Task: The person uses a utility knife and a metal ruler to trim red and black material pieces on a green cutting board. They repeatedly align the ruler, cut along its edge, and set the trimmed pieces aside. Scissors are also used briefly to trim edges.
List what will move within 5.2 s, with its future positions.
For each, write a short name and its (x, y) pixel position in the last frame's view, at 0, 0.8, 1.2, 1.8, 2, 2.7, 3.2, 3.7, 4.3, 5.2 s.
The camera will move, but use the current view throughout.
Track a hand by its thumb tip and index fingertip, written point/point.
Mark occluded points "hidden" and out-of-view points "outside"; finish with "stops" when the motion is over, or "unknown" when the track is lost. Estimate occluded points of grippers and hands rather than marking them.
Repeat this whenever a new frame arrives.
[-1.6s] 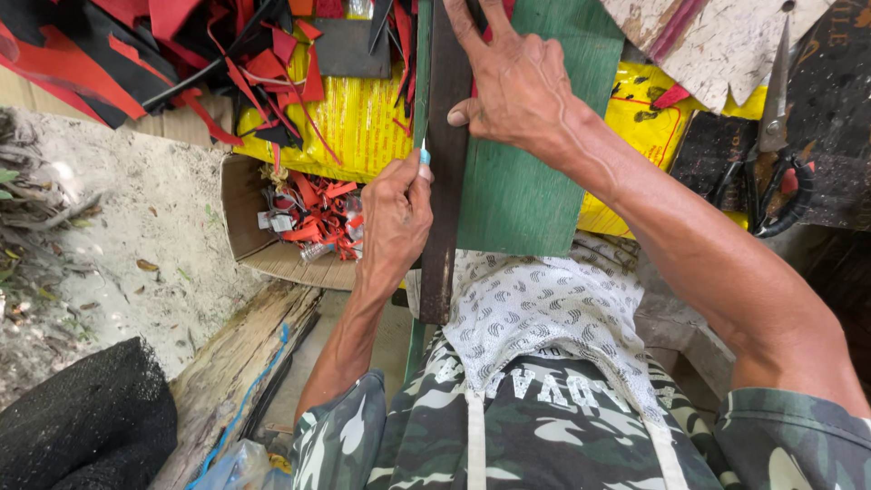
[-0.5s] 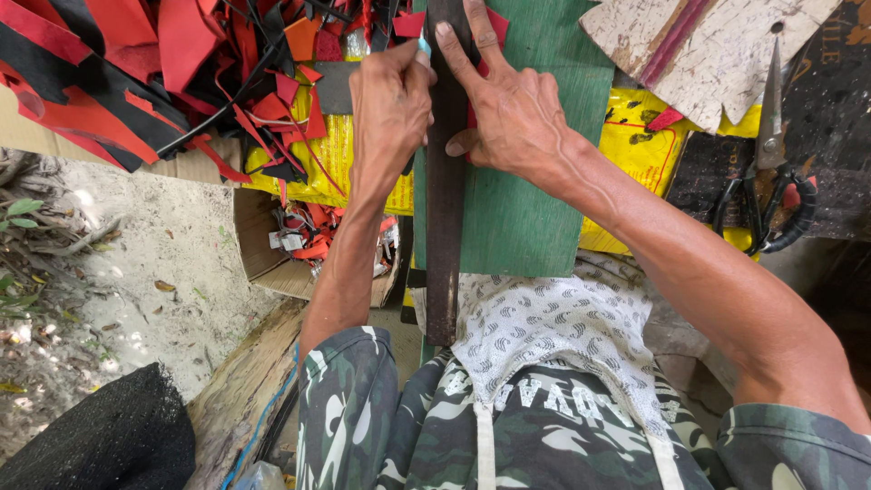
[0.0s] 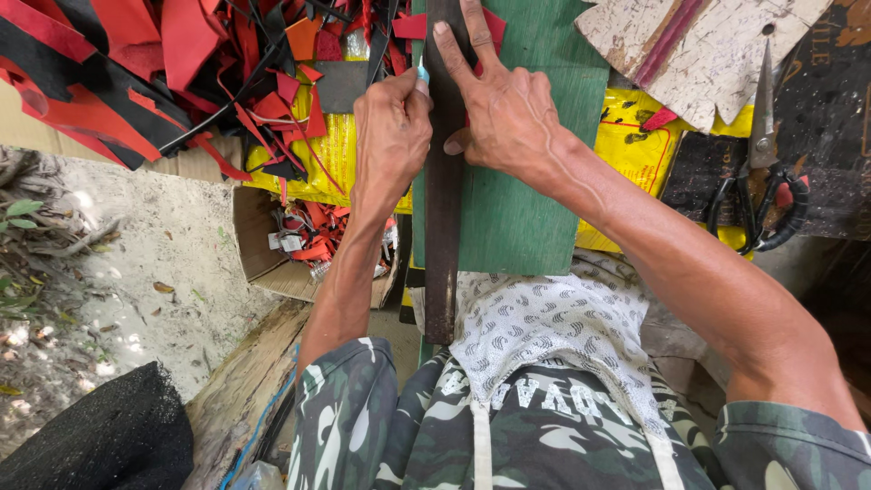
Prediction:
light blue utility knife: (422, 73) (424, 185) (407, 34) (165, 153) (330, 233) (305, 309) (289, 299) (292, 286) (323, 285) (408, 283)
long dark metal ruler: (444, 170) (444, 170) (444, 170) (444, 170) (444, 170) (365, 201) (354, 201) (356, 194) (380, 198) (445, 184)
red and black patchwork piece with pointed end: (479, 52) (479, 52) (479, 52) (479, 52) (479, 52) (462, 105) (479, 95) (522, 80) (459, 100) (473, 104)
left hand: (420, 74)/(417, 90) (421, 198)/(425, 190) (418, 41)/(401, 24) (208, 144)/(211, 155) (354, 222)/(347, 237) (351, 312)/(346, 290) (327, 299)/(325, 290) (329, 284)/(328, 272) (352, 285)/(360, 277) (428, 269)/(427, 295)
right hand: (459, 153)/(441, 23) (458, 149)/(444, 25) (460, 154)/(443, 27) (454, 154)/(448, 32) (460, 156)/(465, 59) (465, 144)/(476, 61) (522, 57)/(537, 42) (528, 153)/(548, 89) (466, 186)/(473, 112) (466, 175)/(477, 103)

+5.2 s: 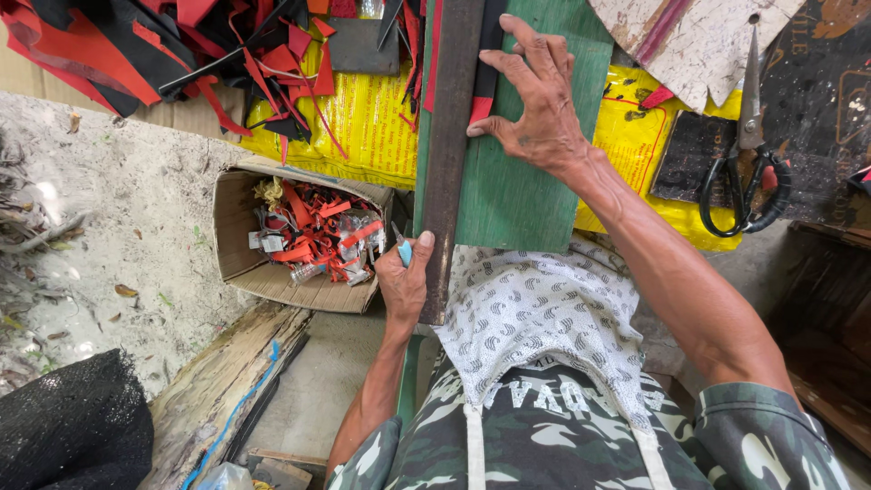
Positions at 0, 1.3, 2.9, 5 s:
red and black patchwork piece with pointed end: (482, 61) (487, 43) (483, 47) (482, 49)
right hand: (470, 139)/(487, 60) (499, 1)/outside outside outside/(523, 8)

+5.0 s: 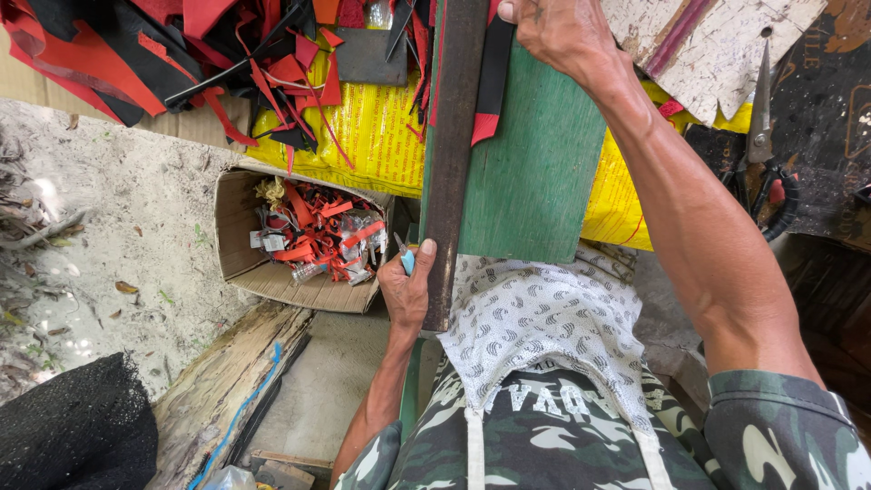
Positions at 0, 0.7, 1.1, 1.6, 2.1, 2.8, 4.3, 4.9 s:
light blue utility knife: (407, 260) (407, 261) (407, 260) (406, 260) (408, 259) (408, 259) (413, 61) outside
left hand: (427, 244)/(424, 277) (427, 246)/(425, 279) (428, 244)/(422, 279) (427, 245)/(420, 281) (430, 244)/(416, 278) (431, 245)/(421, 278) (416, 63)/(416, 45) outside

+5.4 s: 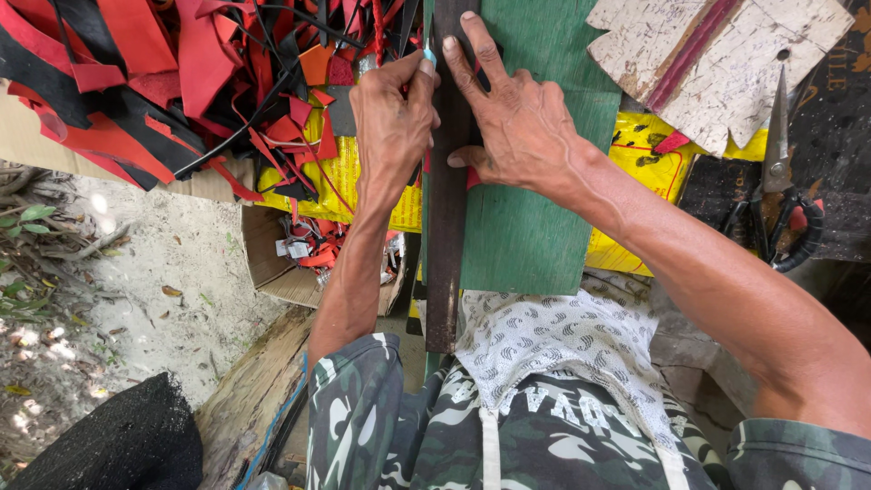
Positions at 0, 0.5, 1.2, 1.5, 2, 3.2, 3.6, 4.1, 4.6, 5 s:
light blue utility knife: (429, 54) (429, 60) (428, 132) (428, 148) (419, 213) (429, 66) (428, 127) (426, 211) (422, 76) (427, 59)
left hand: (427, 57)/(438, 74) (427, 64)/(429, 68) (428, 138)/(428, 139) (427, 160)/(427, 154) (419, 219)/(423, 205) (425, 70)/(427, 90) (427, 133)/(429, 133) (424, 223)/(427, 208) (421, 89)/(428, 75) (427, 61)/(437, 62)
right hand: (461, 167)/(453, 40) (462, 166)/(453, 40) (458, 170)/(451, 35) (455, 169)/(452, 46) (456, 170)/(457, 52) (464, 166)/(452, 40) (457, 170)/(450, 40) (452, 171)/(454, 64) (462, 170)/(452, 41) (464, 173)/(453, 40)

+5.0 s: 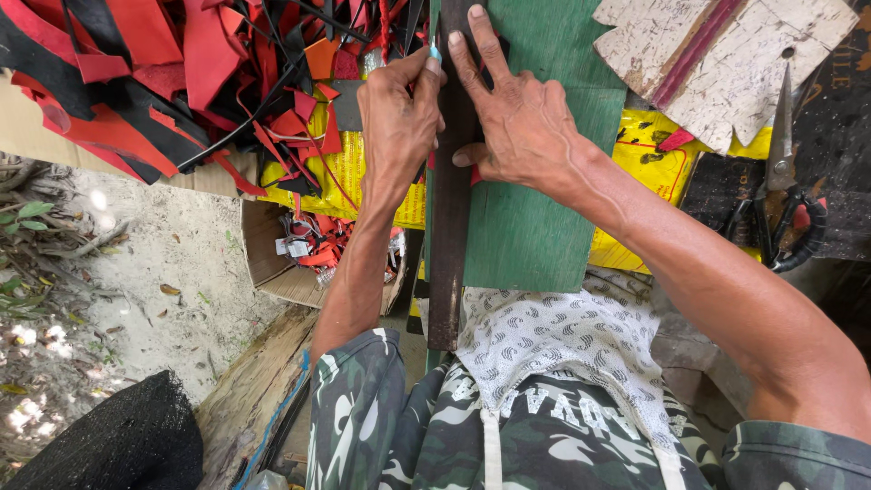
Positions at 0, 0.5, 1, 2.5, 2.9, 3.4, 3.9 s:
light blue utility knife: (434, 53) (436, 54) (437, 95) (431, 168) (425, 165) (395, 123) (435, 65)
left hand: (434, 55)/(444, 56) (434, 59)/(436, 59) (435, 96)/(431, 96) (438, 171)/(416, 136) (436, 167)/(410, 133) (411, 134)/(395, 108) (433, 76)/(437, 60)

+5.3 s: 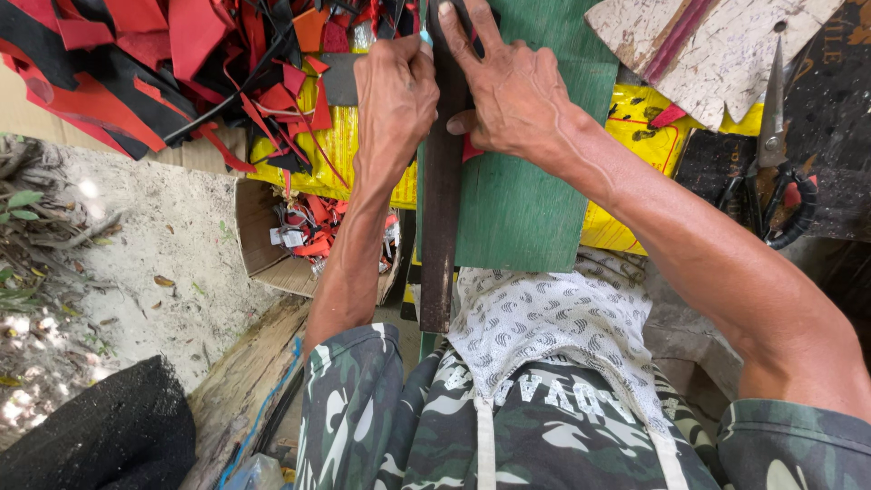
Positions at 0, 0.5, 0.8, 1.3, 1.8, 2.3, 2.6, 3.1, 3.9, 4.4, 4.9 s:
light blue utility knife: (425, 37) (423, 132) (404, 144) (257, 135) (396, 265) (375, 257) (384, 225) (360, 204) (379, 202) (385, 199) (389, 200)
long dark metal ruler: (442, 162) (442, 162) (442, 162) (442, 162) (442, 162) (422, 164) (416, 153) (390, 128) (409, 139) (419, 129) (426, 126)
red and black patchwork piece with pointed end: (475, 79) (475, 79) (475, 79) (475, 79) (486, 83) (533, 81) (531, 85) (740, 17) outside outside hidden
left hand: (422, 41)/(423, 68) (424, 133)/(422, 136) (418, 141)/(404, 127) (290, 123)/(283, 122) (421, 265)/(405, 259) (401, 261)/(385, 259) (412, 227)/(393, 232) (390, 210)/(373, 212) (410, 206)/(391, 207) (417, 203)/(396, 210) (420, 203)/(401, 206)
right hand: (462, 132)/(447, 5) (460, 131)/(449, 6) (461, 129)/(448, 6) (461, 129)/(448, 5) (500, 152)/(486, 134) (616, 126)/(622, 98) (565, 139)/(602, 121) unknown

